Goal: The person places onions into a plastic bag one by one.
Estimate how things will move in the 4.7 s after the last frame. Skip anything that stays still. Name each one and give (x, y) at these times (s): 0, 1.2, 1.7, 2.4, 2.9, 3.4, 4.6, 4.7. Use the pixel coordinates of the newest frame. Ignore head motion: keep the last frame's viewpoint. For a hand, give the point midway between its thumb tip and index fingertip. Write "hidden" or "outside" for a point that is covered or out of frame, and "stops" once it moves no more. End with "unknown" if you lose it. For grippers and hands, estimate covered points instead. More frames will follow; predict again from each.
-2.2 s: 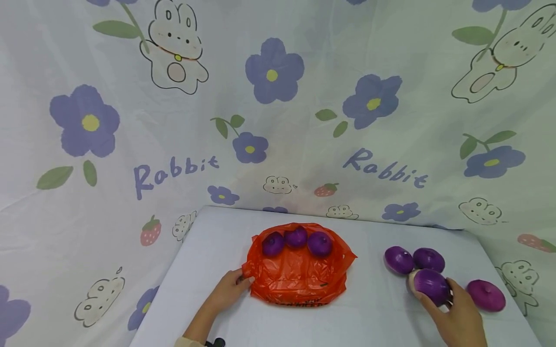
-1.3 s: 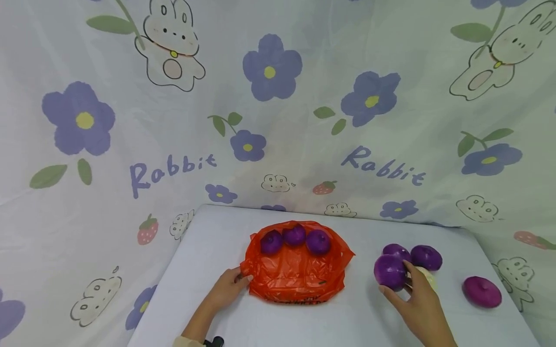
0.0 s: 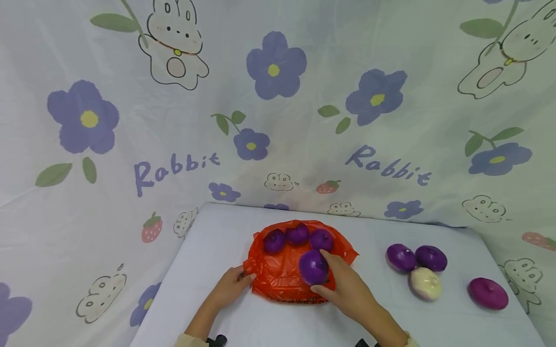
purple onion: (314, 267) (280, 265) (276, 265) stops
right hand: (307, 271) (276, 268) (271, 268) (268, 267) (269, 269) (272, 268) (347, 263) (357, 262)

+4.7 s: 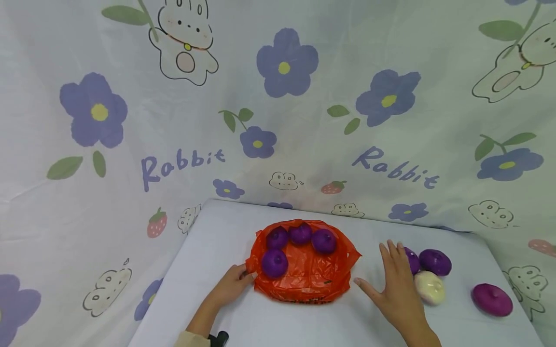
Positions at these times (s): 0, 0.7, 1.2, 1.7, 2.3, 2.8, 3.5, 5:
white onion: (429, 287) (429, 287) (429, 287) (429, 286) (429, 286) (429, 287) (430, 288) (343, 255)
right hand: (361, 264) (430, 269) (435, 278) (427, 284) (424, 284) (424, 285) (428, 287) (337, 258)

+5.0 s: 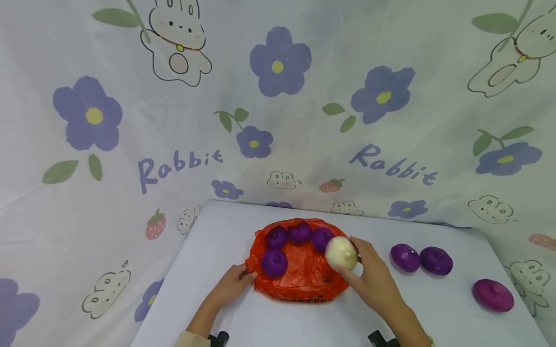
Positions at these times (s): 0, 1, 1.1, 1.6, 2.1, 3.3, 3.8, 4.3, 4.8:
white onion: (341, 254) (306, 249) (304, 250) (298, 254) stops
right hand: (335, 256) (298, 251) (296, 252) (288, 254) (289, 255) (294, 256) (319, 250) (358, 244) (407, 247)

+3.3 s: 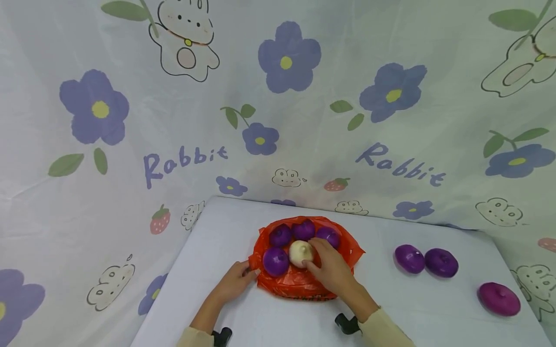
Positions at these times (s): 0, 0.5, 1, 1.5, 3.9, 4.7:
magenta onion: (499, 299) (499, 299) (499, 299) (499, 299) (497, 299) (486, 297)
right hand: (297, 254) (323, 248) (362, 244) (412, 248) (497, 309) (488, 297)

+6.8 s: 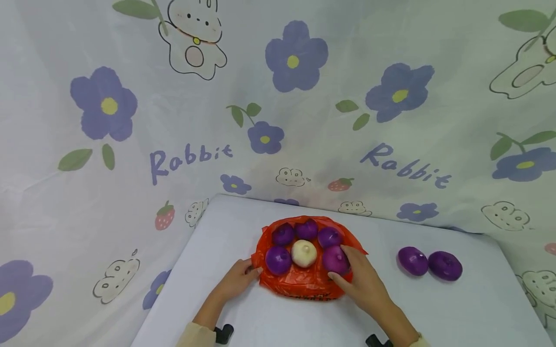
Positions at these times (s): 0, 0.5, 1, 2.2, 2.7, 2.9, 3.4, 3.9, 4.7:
right hand: (327, 262) (320, 264) (320, 264) (320, 263) (337, 261) (349, 258) (399, 254) (436, 263) (436, 264)

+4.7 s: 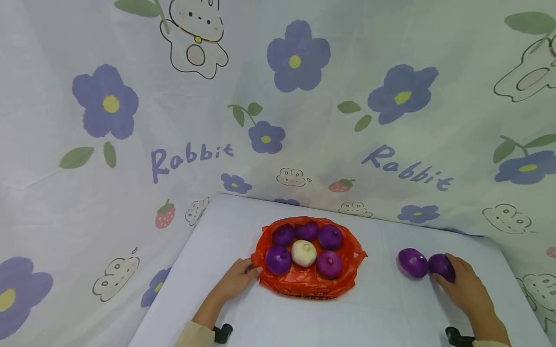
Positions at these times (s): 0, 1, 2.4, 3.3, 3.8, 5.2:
dark purple onion: (443, 268) (444, 271) (364, 262) (317, 277) stops
right hand: (436, 266) (441, 268) (355, 264) (305, 281) (305, 283) (330, 272)

